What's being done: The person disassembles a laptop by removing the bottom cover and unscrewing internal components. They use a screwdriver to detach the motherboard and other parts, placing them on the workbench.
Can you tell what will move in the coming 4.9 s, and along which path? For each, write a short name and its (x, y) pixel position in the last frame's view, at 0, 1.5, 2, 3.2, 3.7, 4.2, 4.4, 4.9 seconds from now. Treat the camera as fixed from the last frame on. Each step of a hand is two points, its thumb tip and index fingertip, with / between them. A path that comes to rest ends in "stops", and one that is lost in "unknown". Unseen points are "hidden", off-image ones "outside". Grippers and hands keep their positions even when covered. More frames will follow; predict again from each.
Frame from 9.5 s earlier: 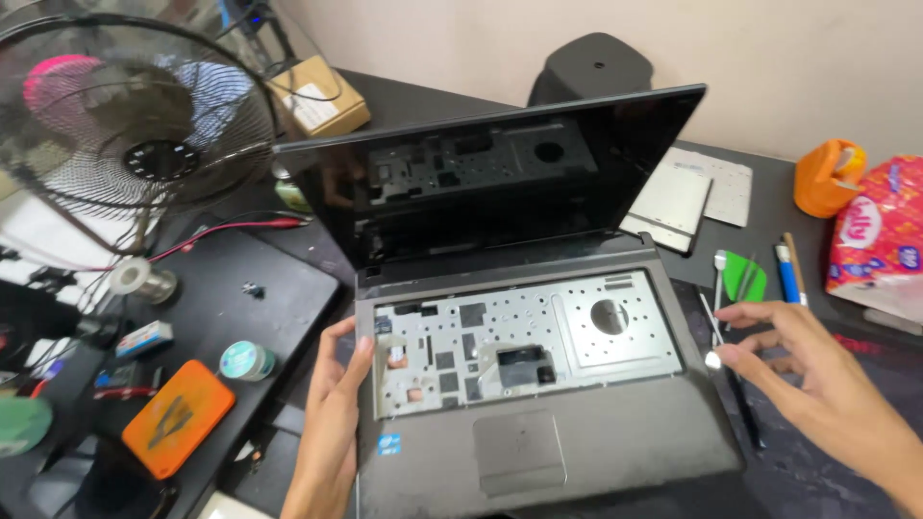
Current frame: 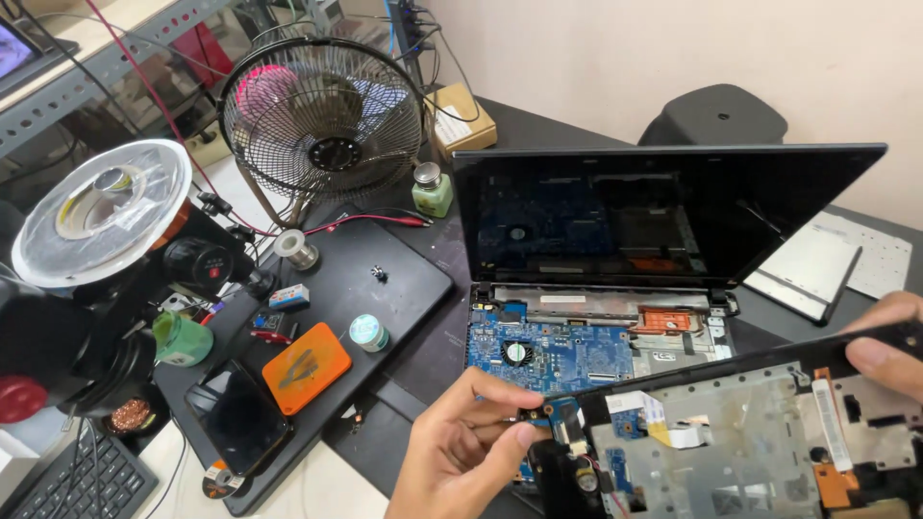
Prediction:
black laptop: (603, 300) (603, 300) (603, 300) (603, 300) (603, 300) (603, 300) (601, 288) (616, 323)
laptop palm rest cover: (743, 447) outside outside outside outside outside outside (815, 215)
metal tweezers: hidden (882, 355) (882, 355) (827, 335) (839, 332) (810, 333) stops
metal spudger: hidden (893, 354) (889, 328) (819, 331) (818, 334) (785, 355) stops
left hand: (526, 429)/(529, 403) (810, 429)/(810, 414) (869, 399)/(872, 351) (771, 386)/(784, 356) (803, 365)/(792, 332) (657, 168)/(649, 119) (634, 185)/(619, 138) (600, 299)/(585, 268)

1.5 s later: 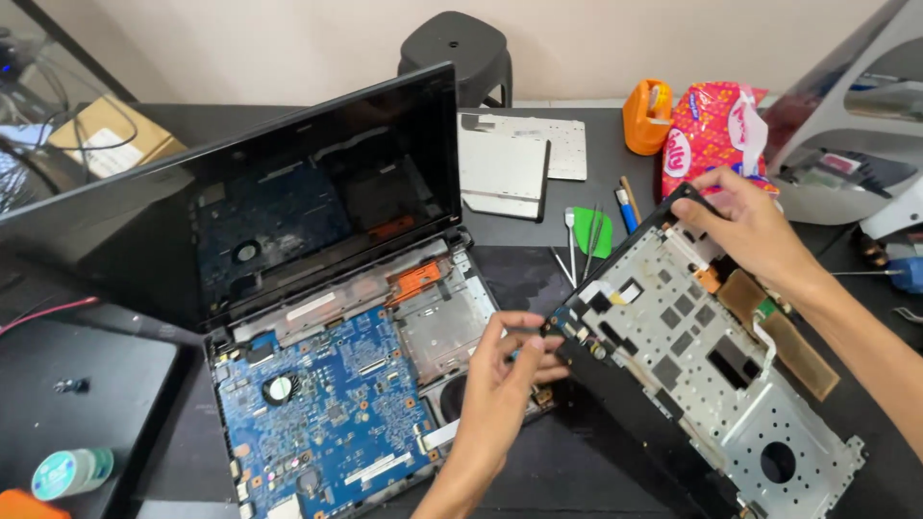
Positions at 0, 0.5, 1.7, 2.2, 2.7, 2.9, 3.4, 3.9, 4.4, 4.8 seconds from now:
black laptop: (339, 296) (339, 296) (339, 296) (339, 296) (339, 296) (336, 290) (396, 303) (385, 288) (326, 286) (302, 290)
laptop palm rest cover: (707, 360) (758, 357) (723, 371) (717, 348) (673, 138) (607, 97) (519, 133) (475, 162) (461, 160) (457, 146)
metal tweezers: (593, 241) (593, 241) (558, 236) (549, 236) (529, 246) stops
metal spudger: (571, 245) (580, 216) (549, 235) (538, 244) (526, 273) stops
left hand: (540, 336)/(540, 322) (594, 277)/(582, 238) (536, 298)/(534, 269) (533, 277)/(518, 252) (252, 173)/(198, 125) (252, 195)/(192, 153) (337, 302)/(306, 280) (323, 279)/(305, 265) (276, 280)/(235, 242) (75, 349)/outside
right hand: (680, 210)/(681, 203) (770, 198)/(788, 192) (719, 300)/(762, 255) (795, 289)/(801, 312) (682, 6)/(703, 27) outside (471, 50)/(486, 60) (429, 99)/(443, 107) (447, 117)/(448, 92) (517, 101)/(528, 84)

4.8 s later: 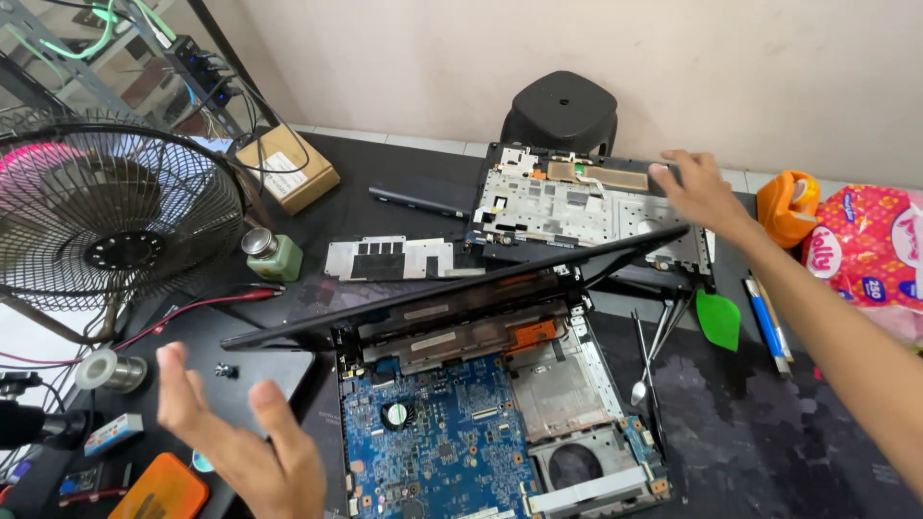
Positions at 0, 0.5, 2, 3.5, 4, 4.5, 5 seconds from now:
black laptop: (469, 353) (457, 372) (495, 378) (480, 357) (496, 345) stops
left hand: (279, 376)/(175, 352) (287, 371)/(305, 345) (324, 377)/(318, 375) (335, 397)/(307, 368) (374, 414)/(369, 409) (363, 425)/(366, 418) (368, 422)/(365, 422)
right hand: (655, 173)/(665, 156) (620, 404)/(613, 387) (359, 456)/(361, 404) (420, 375)/(413, 357) (407, 408)/(411, 391) (404, 413)/(409, 402) (400, 414)/(407, 406)

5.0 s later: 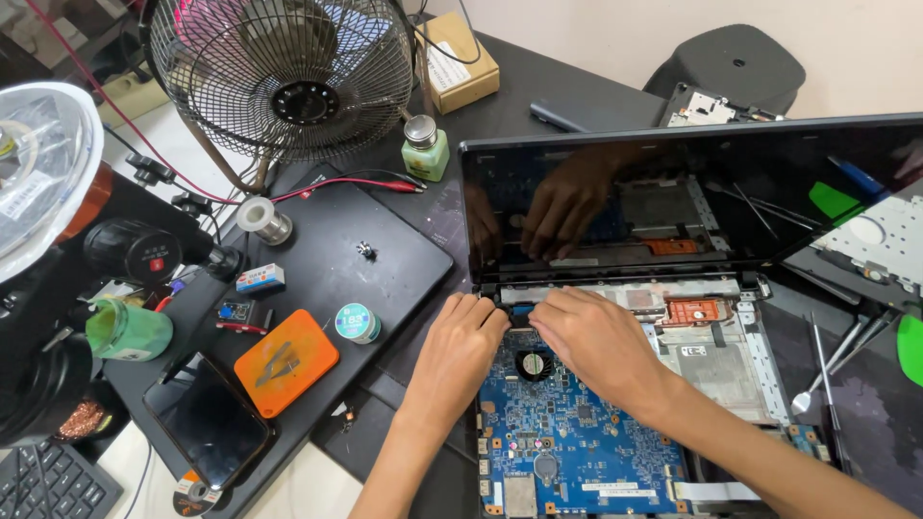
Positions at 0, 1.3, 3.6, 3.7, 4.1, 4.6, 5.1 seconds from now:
black laptop: (635, 300) (636, 300) (615, 330) (601, 336) (550, 315) (537, 317) (528, 330)
left hand: (504, 330)/(500, 329) (506, 319)/(498, 316) (443, 354)/(440, 367) (432, 366)/(428, 379) (393, 364)/(389, 377) (407, 378)/(380, 377) (474, 364)/(456, 372)

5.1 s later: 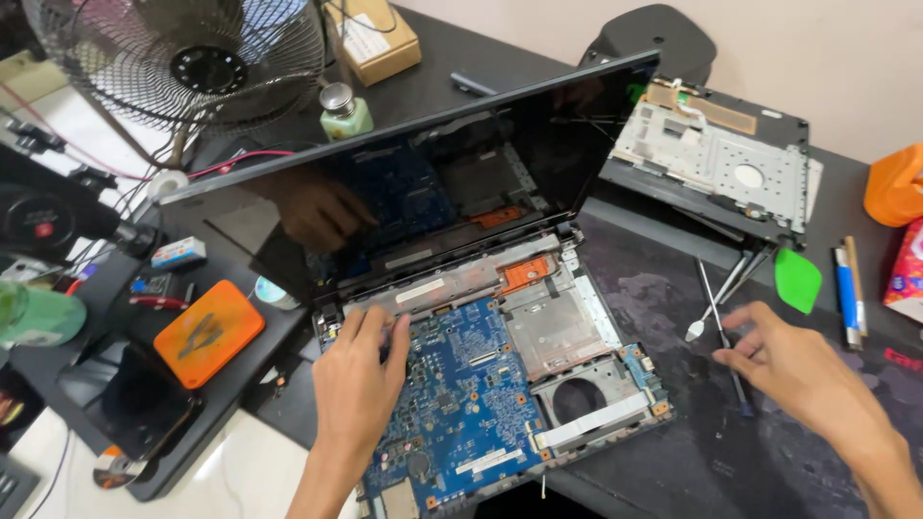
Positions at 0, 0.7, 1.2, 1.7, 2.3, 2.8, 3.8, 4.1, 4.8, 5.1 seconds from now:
black laptop: (454, 288) (467, 291) (445, 292) (453, 288) (459, 291) (463, 291) (467, 298) stops
black screwdriver with blue cap: (724, 339) (637, 333) (38, 445) (82, 394) (134, 386) (59, 425) (115, 404) (130, 398) (88, 397) (92, 405)
left hand: (405, 320)/(389, 329) (349, 344)/(345, 339) (295, 353)/(301, 341) (308, 362)/(319, 349) (331, 369)/(332, 357) (346, 383)/(338, 367) (350, 384)/(341, 372) (348, 385)/(339, 373) (322, 395)/(324, 366) (342, 386)/(339, 372)
right hand: (716, 355)/(735, 328) (699, 330)/(683, 286) (434, 311)/(434, 256) (330, 342)/(318, 293) (332, 348)/(327, 301) (287, 366)/(291, 333) (317, 356)/(313, 332) (317, 357)/(324, 332) (310, 360)/(303, 329) (307, 354)/(301, 330)

